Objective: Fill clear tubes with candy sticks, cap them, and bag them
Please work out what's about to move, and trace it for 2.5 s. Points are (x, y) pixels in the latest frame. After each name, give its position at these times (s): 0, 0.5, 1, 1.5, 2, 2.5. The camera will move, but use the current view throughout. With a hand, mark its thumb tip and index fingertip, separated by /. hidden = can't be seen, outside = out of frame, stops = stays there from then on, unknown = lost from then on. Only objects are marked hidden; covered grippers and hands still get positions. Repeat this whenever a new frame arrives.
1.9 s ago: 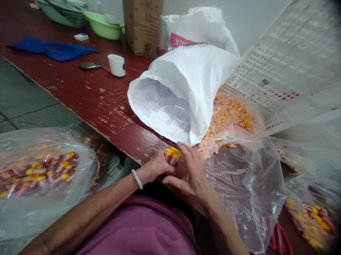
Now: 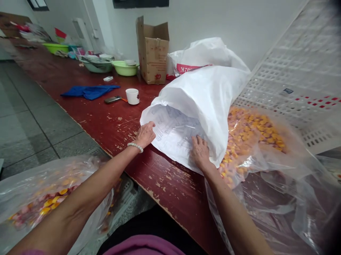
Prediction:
bunch of empty clear tubes: hidden hidden (163, 131) (161, 140) (171, 154) (168, 158)
left hand: (151, 131)/(154, 126) (166, 129)/(162, 127) (161, 137)/(162, 127) (168, 147)/(168, 137) (178, 165)/(178, 148) (179, 167)/(176, 154)
right hand: (194, 149)/(192, 137) (191, 149)/(187, 146) (190, 153)/(186, 149) (188, 145)/(185, 143) (171, 156)/(173, 148) (188, 171)/(192, 155)

